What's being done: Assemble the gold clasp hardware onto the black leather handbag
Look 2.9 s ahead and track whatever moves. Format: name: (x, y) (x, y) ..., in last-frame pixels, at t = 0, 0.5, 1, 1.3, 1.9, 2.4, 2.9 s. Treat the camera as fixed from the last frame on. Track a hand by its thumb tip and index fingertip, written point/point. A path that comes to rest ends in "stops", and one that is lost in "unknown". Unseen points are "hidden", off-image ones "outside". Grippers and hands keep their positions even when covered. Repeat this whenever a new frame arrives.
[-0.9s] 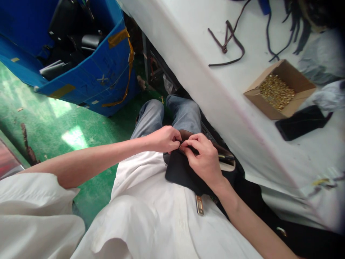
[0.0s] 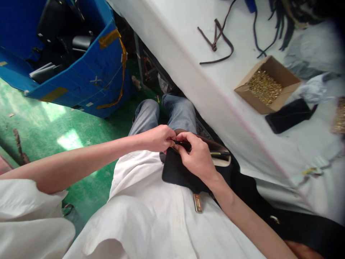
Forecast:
black leather handbag: (189, 165) (195, 167) (201, 167) (204, 167) (213, 157) (207, 138) (214, 139)
left hand: (172, 144)/(172, 149) (179, 145)/(180, 147) (184, 146)/(184, 133) (191, 147)/(191, 132) (187, 156)/(185, 119) (191, 149)/(188, 124) (189, 153)/(182, 130)
right hand: (179, 145)/(177, 140) (182, 146)/(181, 140) (182, 146)/(179, 143) (187, 146)/(183, 146) (216, 119)/(207, 114) (238, 106)/(222, 98) (264, 120)/(252, 114)

